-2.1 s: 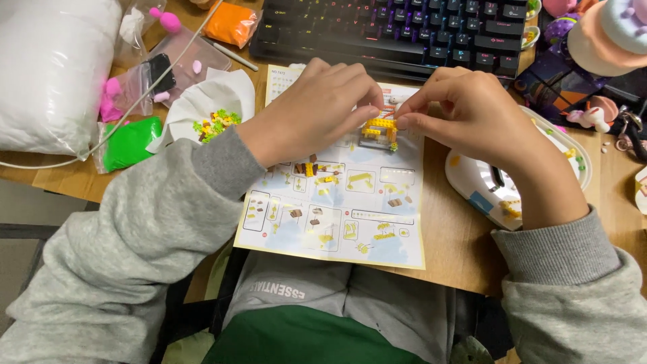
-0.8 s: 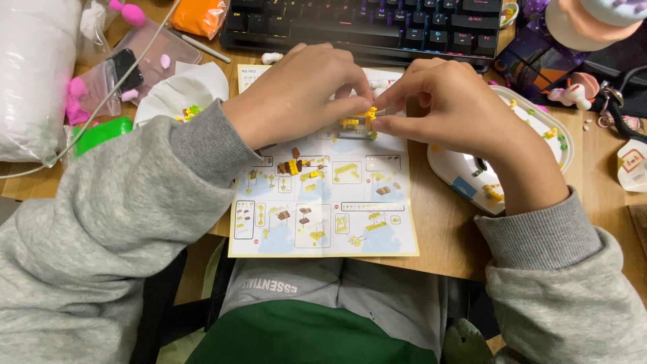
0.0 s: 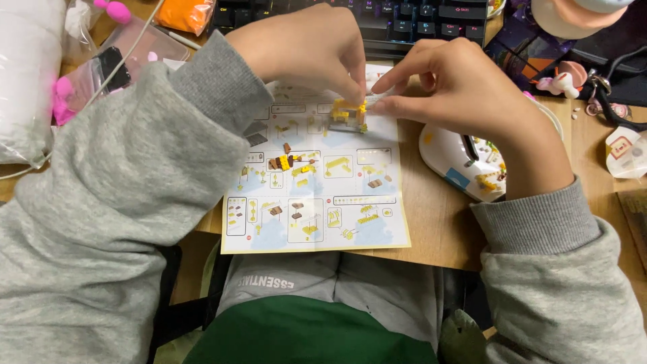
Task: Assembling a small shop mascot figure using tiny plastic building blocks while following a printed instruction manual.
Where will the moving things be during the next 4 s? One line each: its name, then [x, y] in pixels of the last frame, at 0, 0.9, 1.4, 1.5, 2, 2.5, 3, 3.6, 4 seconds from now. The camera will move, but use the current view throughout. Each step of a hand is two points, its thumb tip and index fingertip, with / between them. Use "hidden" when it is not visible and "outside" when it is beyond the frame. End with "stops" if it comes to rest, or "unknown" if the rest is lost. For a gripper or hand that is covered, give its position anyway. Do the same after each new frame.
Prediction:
left hand: [354, 100]/[353, 104] [357, 101]/[351, 99] [360, 101]/[352, 100] [362, 101]/[348, 103] [359, 119]/[363, 109] [353, 104]/[351, 100] [290, 123]/[294, 115] [283, 122]/[287, 118] [301, 105]/[308, 99]
right hand: [374, 110]/[373, 98] [373, 89]/[366, 90] [365, 97]/[366, 103] [362, 98]/[366, 105] [366, 94]/[373, 104] [365, 96]/[374, 102] [347, 113]/[347, 96] [312, 162]/[307, 155] [369, 85]/[374, 75]

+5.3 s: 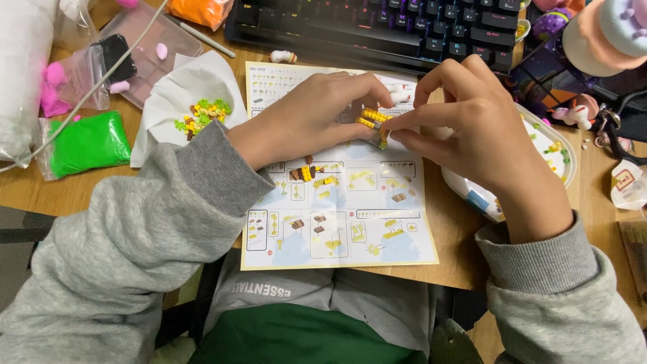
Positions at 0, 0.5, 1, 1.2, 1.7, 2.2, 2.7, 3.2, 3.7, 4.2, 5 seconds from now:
left hand: [375, 140]/[385, 111] [375, 138]/[385, 113] [375, 139]/[385, 114] [376, 138]/[386, 115] [379, 139]/[386, 115] [379, 139]/[382, 117] [377, 141]/[379, 119] [374, 144]/[376, 116] [340, 140]/[334, 109] [302, 225]/[308, 135] [297, 224]/[304, 134]
right hand: [391, 132]/[382, 123] [387, 134]/[399, 132] [393, 135]/[386, 122] [400, 131]/[395, 115] [396, 126]/[397, 135] [404, 130]/[390, 123] [407, 124]/[388, 124] [404, 130]/[389, 119] [420, 114]/[409, 112] [402, 125]/[405, 121] [375, 147]/[381, 116]

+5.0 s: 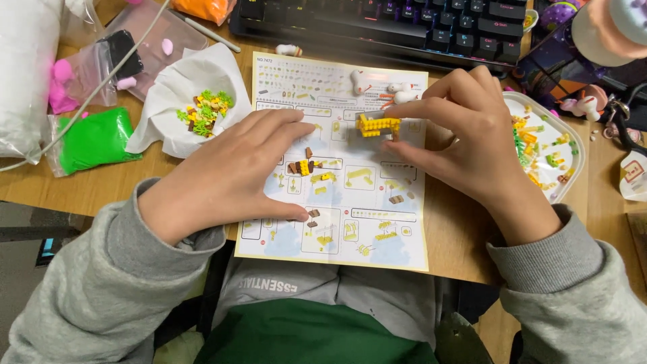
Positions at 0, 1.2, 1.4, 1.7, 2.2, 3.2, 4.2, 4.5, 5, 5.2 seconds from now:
yellow block model on gray base: [378, 129] [387, 125] [389, 124] [399, 126] [392, 124] [396, 126] [386, 125] stops
tiny yellow brick: [327, 176] [327, 176] [327, 176] [327, 176] [327, 176] [327, 176] [327, 176] [329, 181] [332, 188] [334, 190]
left hand: [303, 219]/[309, 128] [359, 171]/[367, 111] [397, 134]/[401, 104] [390, 114]/[392, 112] [399, 117]/[398, 116] [396, 115]/[403, 118] [291, 167]/[301, 157] [318, 175]/[318, 174] [323, 187]/[322, 180] [328, 184]/[324, 182]
right hand: [381, 141]/[387, 110] [390, 139]/[391, 105] [391, 148]/[391, 106] [392, 146]/[395, 117] [390, 146]/[397, 120] [393, 142]/[396, 118] [399, 142]/[404, 101] [401, 137]/[409, 99] [419, 114]/[418, 98] [423, 110]/[420, 99]

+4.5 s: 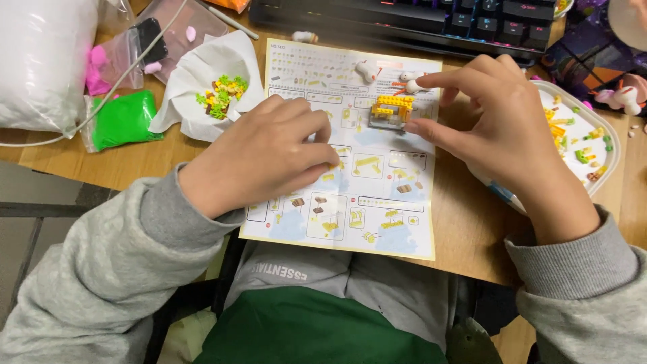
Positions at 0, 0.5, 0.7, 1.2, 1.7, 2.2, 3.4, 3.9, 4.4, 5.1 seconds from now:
left hand: [324, 162]/[323, 160] [327, 173]/[327, 166] [333, 171]/[329, 168] [333, 172]/[323, 171] [365, 128]/[364, 132] [386, 98]/[389, 86] [398, 139]/[407, 85] [400, 142]/[399, 104] stops
right hand: [410, 126]/[419, 86] [429, 101]/[429, 84] [432, 97]/[429, 85] [429, 101]/[425, 90] [378, 126]/[380, 114] [420, 77]/[423, 81] [414, 97]/[412, 93] [411, 102]/[409, 103] [411, 101]/[412, 103] [412, 105]/[416, 107]

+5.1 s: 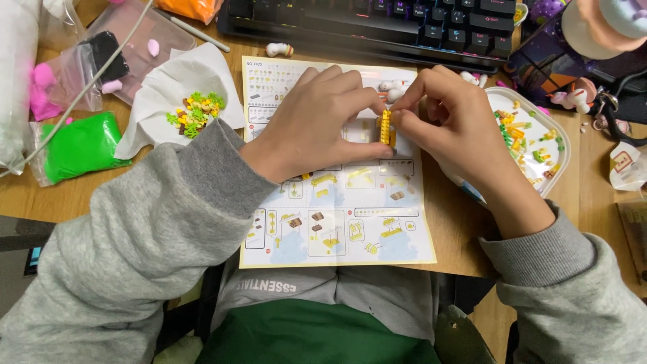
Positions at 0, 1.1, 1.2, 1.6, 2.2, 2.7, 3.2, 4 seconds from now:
yellow block model on gray base: [386, 128] [374, 121] stops
left hand: [391, 154]/[381, 115] [357, 125]/[389, 104] [357, 121]/[386, 103] [361, 125]/[388, 107] [364, 123]/[381, 105] [365, 123]/[382, 106] [328, 85]/[337, 69] [305, 175]/[299, 160]
right hand: [397, 115]/[402, 118] [398, 105]/[390, 102] [391, 111]/[391, 110] [388, 113]/[386, 111] [418, 201]/[400, 136] [402, 246]/[410, 138] [406, 233]/[406, 122] [400, 126]/[405, 109]

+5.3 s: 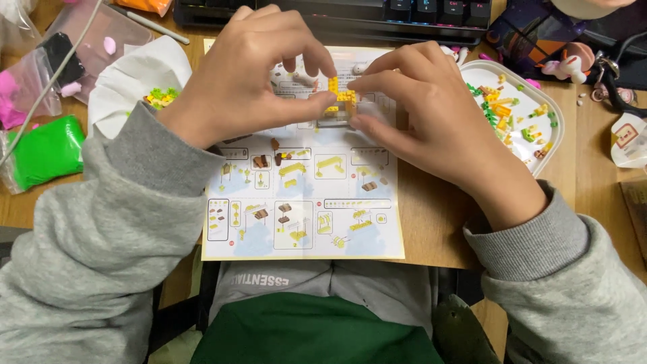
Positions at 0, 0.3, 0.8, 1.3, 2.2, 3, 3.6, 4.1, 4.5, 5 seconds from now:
small yellow studded plate: [334, 86] [331, 96] [328, 106] [321, 100] [291, 116] hidden hidden hidden hidden hidden
left hand: [332, 93]/[324, 82] [333, 103]/[328, 87] [330, 112]/[323, 98] [320, 103]/[312, 91] [283, 107]/[281, 102] [323, 111]/[341, 86] [332, 115]/[336, 96] [333, 126]/[340, 104] [331, 122]/[329, 97] [327, 124]/[327, 96]
right hand: [352, 119]/[347, 88] [346, 125]/[353, 94] [369, 202]/[375, 181] [369, 213]/[370, 187] [289, 158]/[287, 151] [351, 84]/[355, 79] [348, 101]/[348, 91] [365, 76]/[358, 71] [374, 71]/[386, 74] [371, 72]/[378, 76]

